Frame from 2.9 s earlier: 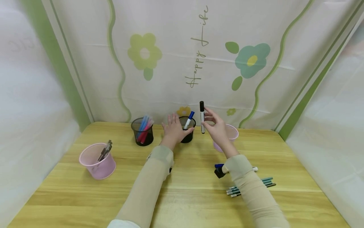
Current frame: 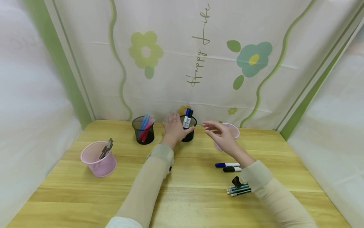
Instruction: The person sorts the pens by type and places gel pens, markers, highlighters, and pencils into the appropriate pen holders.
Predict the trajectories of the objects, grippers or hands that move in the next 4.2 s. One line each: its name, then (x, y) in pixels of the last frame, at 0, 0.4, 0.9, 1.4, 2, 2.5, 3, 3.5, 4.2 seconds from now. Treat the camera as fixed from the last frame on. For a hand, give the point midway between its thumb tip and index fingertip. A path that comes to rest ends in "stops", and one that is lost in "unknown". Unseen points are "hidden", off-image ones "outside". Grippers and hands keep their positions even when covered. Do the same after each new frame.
white marker with blue cap: (229, 165) (229, 165) (229, 165) (229, 165) (229, 165) (231, 165) (230, 162) (230, 160) (227, 154)
right hand: (205, 127) (210, 136) (219, 146) (225, 154) (231, 162) (230, 163) (229, 161) (231, 160) (228, 155)

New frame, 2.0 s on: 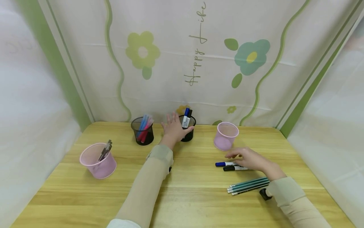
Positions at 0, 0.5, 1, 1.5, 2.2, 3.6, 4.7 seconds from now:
white marker with blue cap: (229, 164) (229, 164) (229, 161) (229, 159) (226, 154) (211, 128) (200, 110)
right hand: (230, 161) (230, 162) (229, 159) (231, 159) (227, 154) (212, 130) (201, 110)

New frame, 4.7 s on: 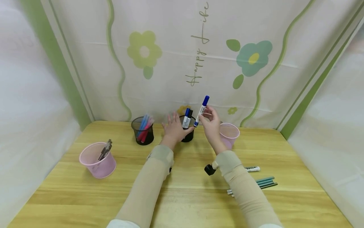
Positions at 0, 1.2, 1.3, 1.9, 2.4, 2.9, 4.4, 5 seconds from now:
white marker with blue cap: (201, 111) (190, 122) stops
white marker with black cap: (251, 169) (251, 169) (251, 169) (251, 169) (251, 169) (251, 169) (240, 171) (238, 166)
right hand: (202, 111) (199, 116) (198, 117) (205, 116) (207, 124) (213, 139) (238, 169) (238, 167)

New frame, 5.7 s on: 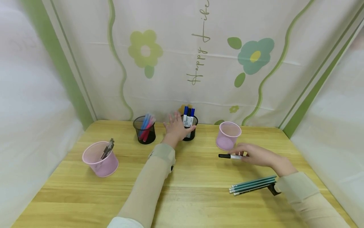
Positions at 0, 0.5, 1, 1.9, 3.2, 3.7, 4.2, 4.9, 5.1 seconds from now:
white marker with black cap: (234, 156) (225, 148) (219, 136) (205, 114) (195, 118) stops
right hand: (235, 157) (226, 150) (219, 137) (206, 113) (201, 111) (198, 115) (199, 116) (204, 119) (208, 121)

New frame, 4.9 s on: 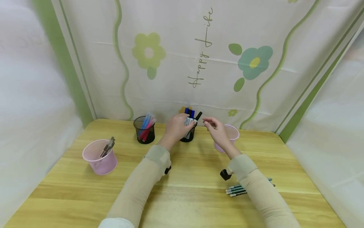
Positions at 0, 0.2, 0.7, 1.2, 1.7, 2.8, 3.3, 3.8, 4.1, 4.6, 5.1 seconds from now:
green pencil with white eraser: (235, 186) (235, 186) (235, 186) (235, 186) (235, 186) (235, 186) (258, 176) (255, 177) (255, 174) (258, 163) (267, 150)
left hand: (192, 119) (195, 121) (210, 127) (221, 131) (226, 132) (228, 131) unknown
right hand: (204, 121) (208, 123) (220, 135) (229, 151) (233, 169) (242, 186) (243, 184) (245, 184) (244, 181) (246, 169) (257, 150)

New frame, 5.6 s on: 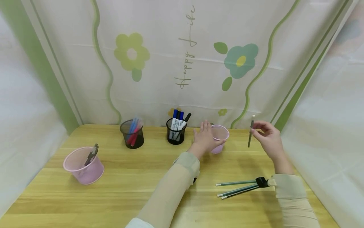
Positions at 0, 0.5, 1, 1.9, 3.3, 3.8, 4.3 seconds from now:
green pencil with white eraser: (251, 131) (250, 119) (236, 123) (227, 131) stops
right hand: (253, 128) (256, 115) (243, 119) (239, 121) (234, 147) (231, 168) (230, 181)

